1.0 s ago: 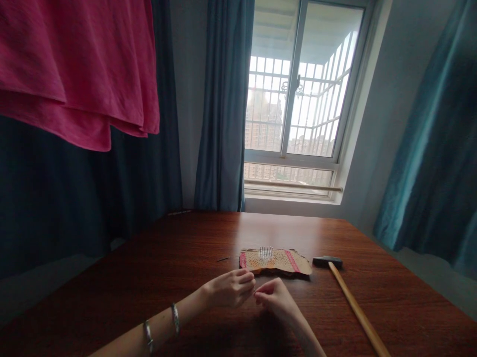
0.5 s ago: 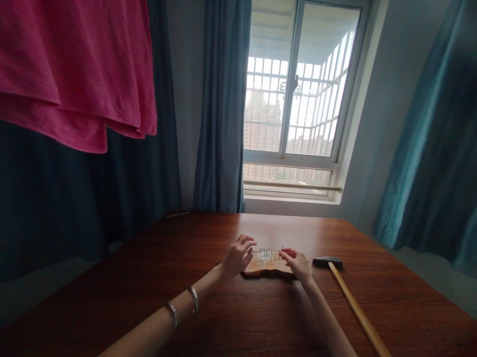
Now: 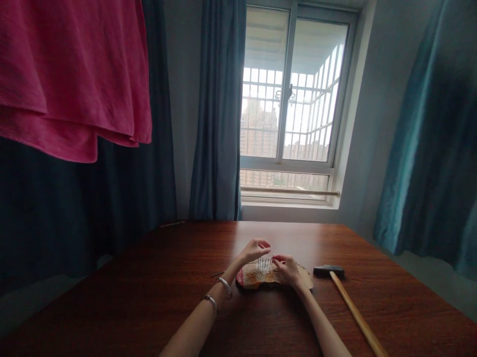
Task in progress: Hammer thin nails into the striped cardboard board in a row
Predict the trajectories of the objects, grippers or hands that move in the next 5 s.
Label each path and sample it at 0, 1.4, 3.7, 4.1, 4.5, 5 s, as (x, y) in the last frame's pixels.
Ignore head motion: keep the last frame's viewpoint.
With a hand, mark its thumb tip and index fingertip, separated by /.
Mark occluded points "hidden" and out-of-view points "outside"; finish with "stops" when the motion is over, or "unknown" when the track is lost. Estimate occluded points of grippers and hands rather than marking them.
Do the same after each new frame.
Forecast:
wooden-handled hammer: (349, 302) (349, 302) hidden (310, 280) (302, 279) (298, 276)
left hand: (270, 250)/(270, 248) (273, 263)/(273, 260) (272, 262)/(273, 261) stops

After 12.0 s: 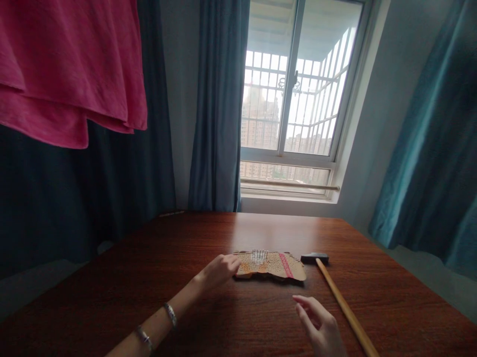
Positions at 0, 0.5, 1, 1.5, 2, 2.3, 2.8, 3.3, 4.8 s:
wooden-handled hammer: (338, 296) (338, 296) (338, 296) (338, 296) (338, 296) (338, 296) (338, 296) (338, 296) (332, 275)
thin metal nail: hidden (260, 278) (274, 252) (269, 253) stops
left hand: (234, 266)/(236, 269) (256, 284)/(259, 284) (257, 269)/(267, 263) (264, 240)/(267, 242) (266, 241)/(265, 245) (264, 239)/(264, 243) (271, 254)/(270, 251) (271, 255)/(270, 254) (267, 255)/(269, 254)
right hand: (297, 309)/(293, 302) (262, 276)/(259, 281) (272, 255)/(270, 257) (269, 251)/(269, 252) (271, 253)/(267, 255) (271, 254)/(268, 256) (271, 255)/(268, 257) (272, 257)/(268, 258) (340, 290)/(336, 288)

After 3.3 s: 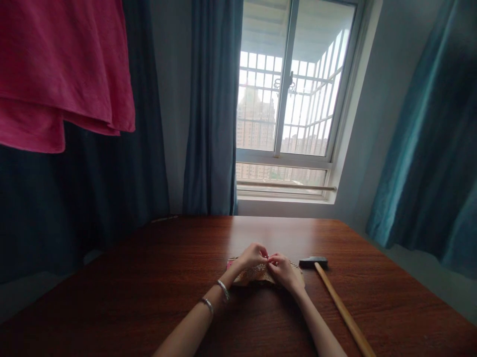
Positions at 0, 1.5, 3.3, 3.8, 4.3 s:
wooden-handled hammer: (336, 298) (332, 282) (291, 275) (291, 278) (291, 280)
right hand: (270, 263)/(266, 264) (342, 299)/(337, 295) (298, 288)/(291, 282) (298, 289)/(291, 283) (299, 291)/(292, 286)

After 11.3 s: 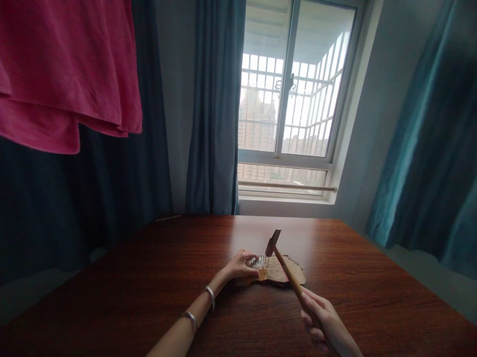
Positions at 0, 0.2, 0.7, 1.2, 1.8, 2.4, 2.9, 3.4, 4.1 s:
wooden-handled hammer: (292, 280) (293, 279) (290, 278) (278, 278) (274, 279) (274, 280) (281, 280) (287, 280) (294, 285)
left hand: (259, 275)/(258, 261) (259, 275)/(258, 260) (256, 266)/(256, 257) (257, 260)/(256, 260) (257, 259)/(255, 264) (257, 260)/(255, 266) (256, 261)/(256, 263) (255, 261)/(256, 262) (242, 240)/(246, 238)
right hand: (302, 292)/(294, 286) (303, 292)/(294, 286) (298, 291)/(292, 283) (286, 290)/(280, 282) (282, 290)/(274, 284) (282, 291)/(274, 284) (290, 290)/(283, 283) (294, 293)/(288, 285) (295, 319)/(297, 291)

